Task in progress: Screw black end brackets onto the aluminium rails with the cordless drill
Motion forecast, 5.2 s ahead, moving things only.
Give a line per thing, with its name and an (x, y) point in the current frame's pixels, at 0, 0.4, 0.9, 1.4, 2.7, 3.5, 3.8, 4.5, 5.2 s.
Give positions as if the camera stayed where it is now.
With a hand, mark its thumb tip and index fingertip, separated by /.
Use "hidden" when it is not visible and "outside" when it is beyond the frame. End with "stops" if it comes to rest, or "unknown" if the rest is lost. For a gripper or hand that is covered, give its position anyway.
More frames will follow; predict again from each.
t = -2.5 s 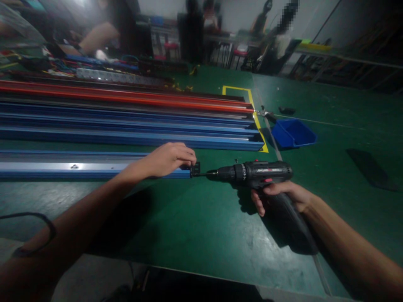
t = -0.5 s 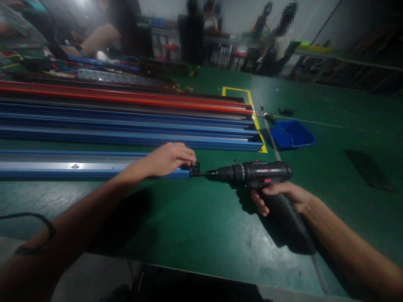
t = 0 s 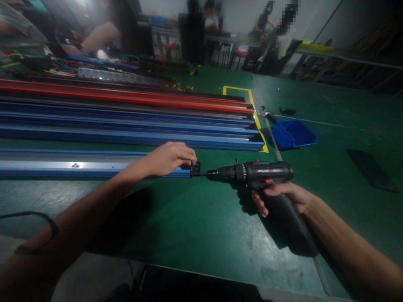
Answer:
left hand: (192, 163)/(192, 169) (192, 162)/(192, 169) (192, 162)/(192, 169) (192, 163)/(191, 169) (192, 163)/(192, 169) (192, 162)/(192, 169) (192, 162)/(192, 169) (192, 163)/(193, 169) (191, 164)/(199, 164)

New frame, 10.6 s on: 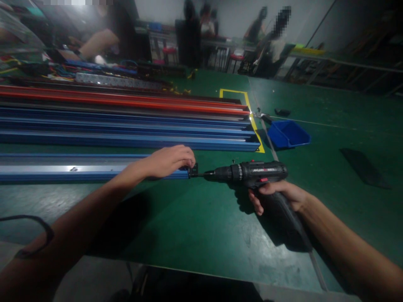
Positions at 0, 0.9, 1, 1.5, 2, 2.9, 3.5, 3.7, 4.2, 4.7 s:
blue aluminium rail: (92, 169) (91, 170) (90, 170) (90, 172) (72, 174) (90, 168) (87, 165) stops
left hand: (191, 162)/(190, 169) (191, 162)/(190, 170) (191, 162)/(190, 170) (190, 174)/(196, 158) (187, 175)/(194, 154) (186, 177)/(191, 157) (186, 176)/(193, 160) (187, 171)/(193, 159) (188, 160)/(193, 160) (190, 159)/(190, 159)

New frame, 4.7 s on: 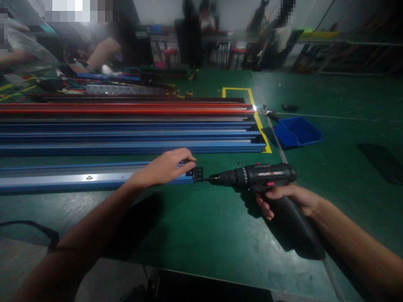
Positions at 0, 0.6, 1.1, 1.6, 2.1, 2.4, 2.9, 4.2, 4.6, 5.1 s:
blue aluminium rail: (100, 177) (96, 178) (96, 179) (96, 180) (96, 180) (94, 181) (91, 183) (93, 183) stops
left hand: (195, 165)/(195, 163) (196, 168)/(197, 162) (195, 168)/(200, 162) (191, 182)/(200, 169) (191, 189)/(196, 172) (191, 186)/(196, 174) (193, 184)/(195, 176) (201, 164)/(196, 178) stops

